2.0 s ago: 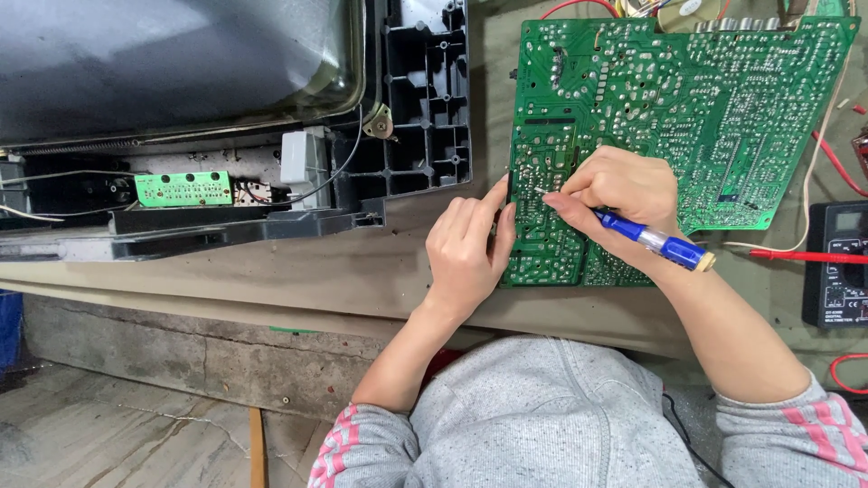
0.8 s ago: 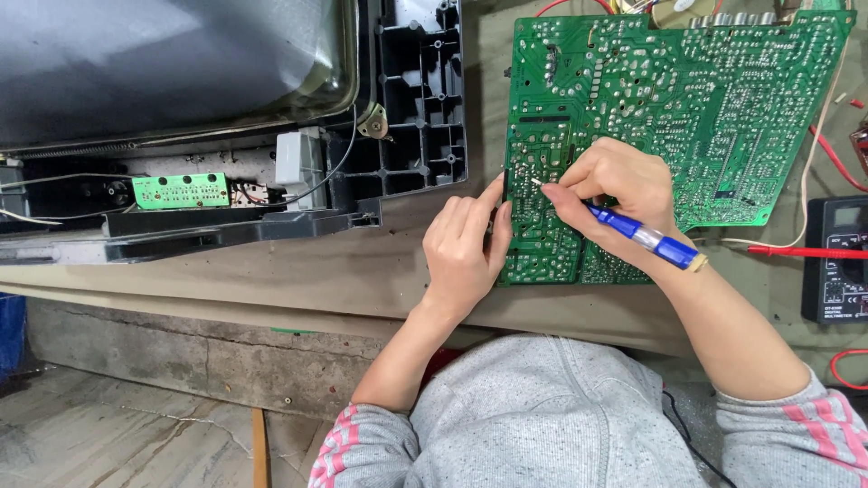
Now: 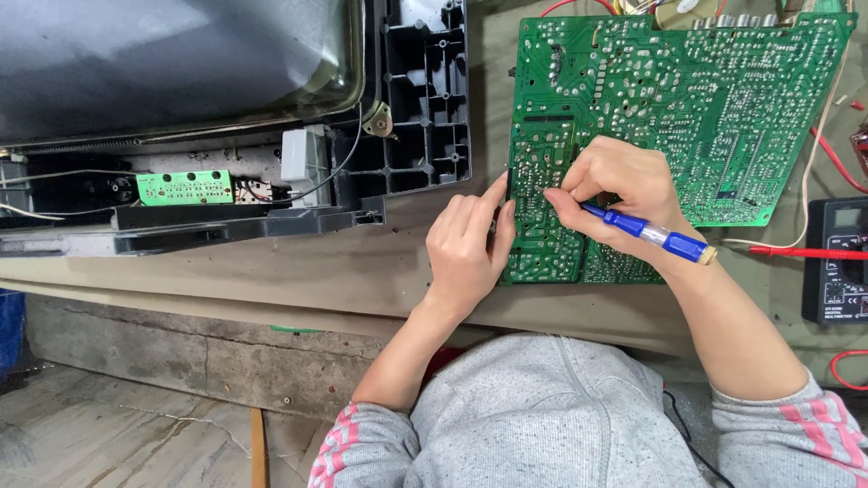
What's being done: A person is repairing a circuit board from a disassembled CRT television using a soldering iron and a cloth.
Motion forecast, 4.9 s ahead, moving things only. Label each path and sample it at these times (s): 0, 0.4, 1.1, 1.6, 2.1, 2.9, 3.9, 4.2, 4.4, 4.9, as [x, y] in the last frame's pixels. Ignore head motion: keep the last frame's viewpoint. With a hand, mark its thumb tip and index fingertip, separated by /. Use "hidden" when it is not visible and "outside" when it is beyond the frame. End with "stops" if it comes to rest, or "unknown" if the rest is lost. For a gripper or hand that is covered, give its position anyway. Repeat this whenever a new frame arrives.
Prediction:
blue tester screwdriver: [635, 226] [640, 221] [642, 225] [637, 221] [637, 223] [617, 226] [540, 261] [542, 266] [550, 264] [572, 266]
left hand: [508, 200]/[507, 181] [507, 200]/[506, 180] [508, 198]/[507, 179] [507, 200]/[506, 180] [509, 199]/[507, 179] [504, 211]/[498, 175] [499, 217]/[493, 176] [500, 216]/[494, 175] stops
right hand: [547, 186]/[577, 209] [551, 186]/[577, 202] [553, 186]/[588, 211] [549, 189]/[574, 205] [547, 188]/[583, 215] [554, 174]/[573, 203] [509, 218]/[539, 234] [509, 225]/[539, 240] [510, 220]/[540, 233] [533, 217]/[562, 235]

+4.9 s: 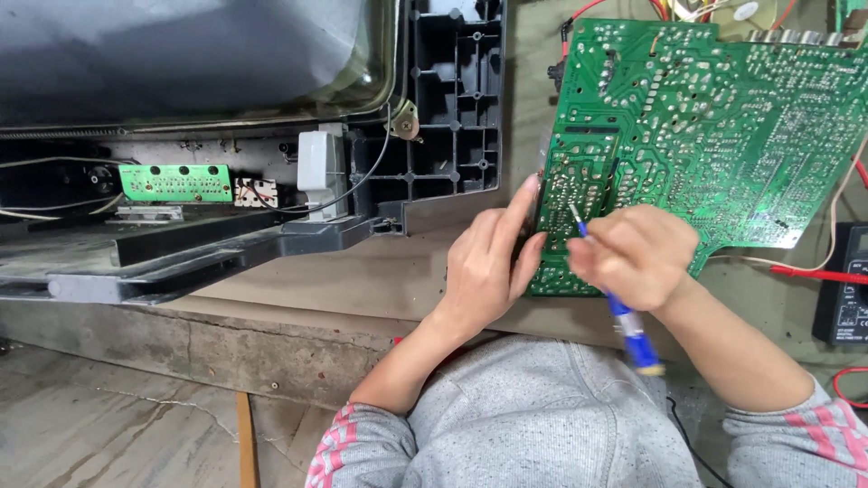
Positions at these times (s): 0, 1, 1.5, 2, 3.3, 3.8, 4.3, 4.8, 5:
blue tester screwdriver: [613, 294] [683, 285] stops
left hand: [539, 231]/[534, 185] [605, 251]/[589, 189] [588, 253]/[586, 195] [584, 261]/[585, 206] [615, 289]/[591, 247] [607, 270]/[599, 236] [576, 270]/[598, 242] [582, 280]/[598, 259] [553, 269]/[572, 251]
right hand: [575, 239]/[601, 257] [648, 217]/[664, 251] [646, 218]/[663, 249] [645, 217]/[660, 246] [636, 212]/[658, 255] [633, 213]/[655, 255] [633, 212]/[655, 254] [634, 212]/[653, 254] [630, 213]/[648, 250]

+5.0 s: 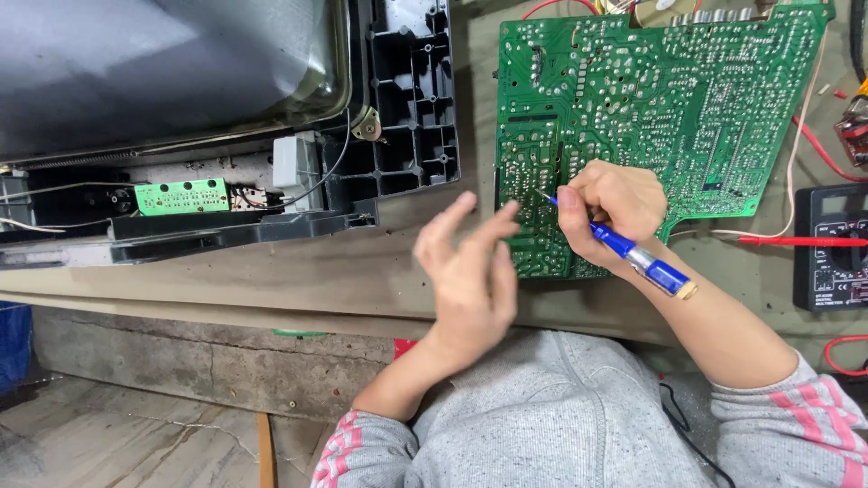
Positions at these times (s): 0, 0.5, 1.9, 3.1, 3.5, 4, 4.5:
blue tester screwdriver: [617, 243] [588, 240] [586, 237] [590, 232] [595, 228] [604, 219] [602, 233]
left hand: [502, 243]/[514, 224] [482, 232]/[470, 219] [463, 228]/[476, 191] [464, 220]/[481, 185] [465, 220]/[482, 186] [466, 219]/[485, 187] [473, 219]/[485, 179]
right hand: [562, 185]/[587, 219] [532, 181]/[560, 208] [528, 185]/[561, 212] [530, 176]/[553, 207] [533, 178]/[556, 205] [529, 172]/[557, 198] [535, 178]/[560, 207]

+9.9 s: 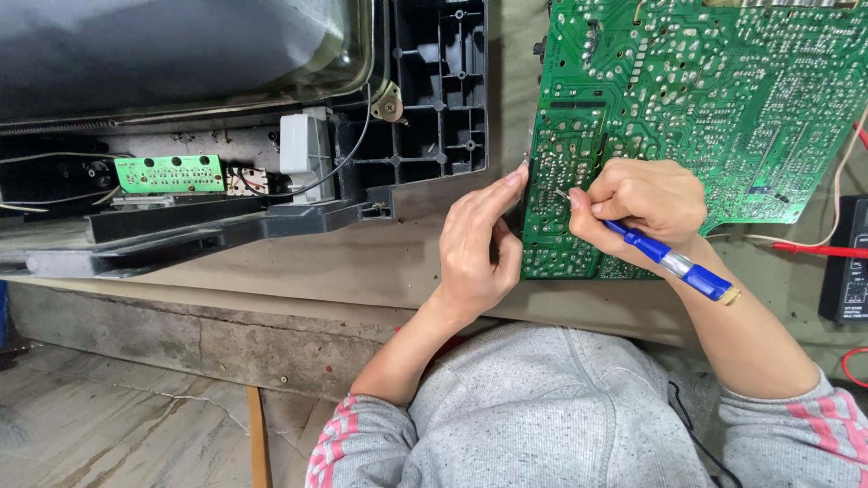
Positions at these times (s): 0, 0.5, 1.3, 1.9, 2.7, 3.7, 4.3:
blue tester screwdriver: [650, 247] [645, 247] [647, 244] [648, 245] [677, 235] stops
left hand: [495, 218]/[515, 176] [493, 218]/[513, 176] [495, 217]/[514, 175] [496, 218]/[515, 176] [511, 236]/[574, 191] [597, 294]/[573, 185] [574, 288]/[574, 202]
right hand: [574, 185]/[601, 219] [573, 185]/[600, 220] [574, 185]/[600, 218] [576, 184]/[603, 218] [587, 181]/[619, 212] [597, 178]/[623, 195] [599, 174]/[621, 199]

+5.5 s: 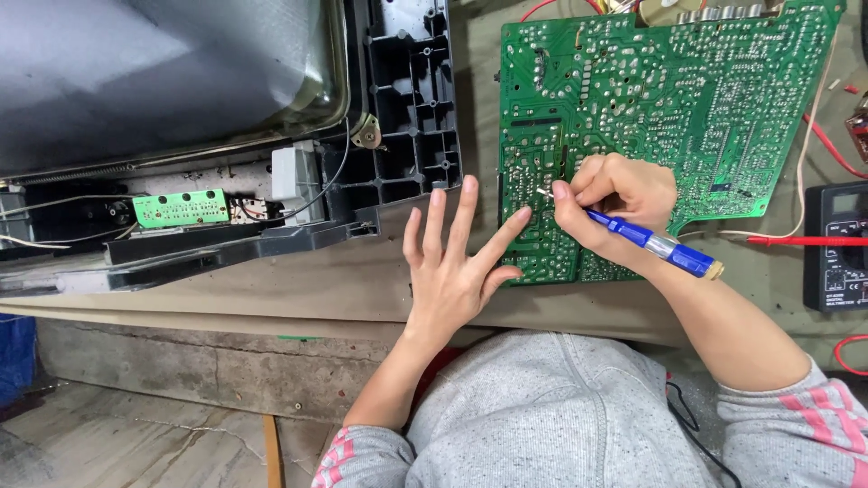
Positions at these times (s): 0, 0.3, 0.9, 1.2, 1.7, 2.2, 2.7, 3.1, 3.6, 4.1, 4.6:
blue tester screwdriver: [631, 233] [624, 238] [592, 263] [593, 258] [596, 253] [628, 245] [589, 257] [589, 257] [621, 241] [633, 248] [648, 251]
left hand: [523, 280]/[528, 214] [506, 270]/[490, 241] [505, 248]/[480, 249] [497, 244]/[487, 241] [532, 261]/[510, 218] [542, 284]/[518, 224] [483, 239]/[470, 225] [466, 234]/[458, 206] [538, 281]/[519, 203] [584, 274]/[516, 211] [593, 249]/[504, 199]
right hand: [554, 183]/[579, 205] [546, 191]/[572, 216] [527, 208]/[556, 235] [523, 208]/[554, 234] [524, 210]/[552, 231] [548, 199]/[575, 225] [522, 209]/[550, 228] [514, 220]/[546, 235] [537, 204]/[564, 223] [553, 202]/[581, 221] [572, 191]/[602, 216]

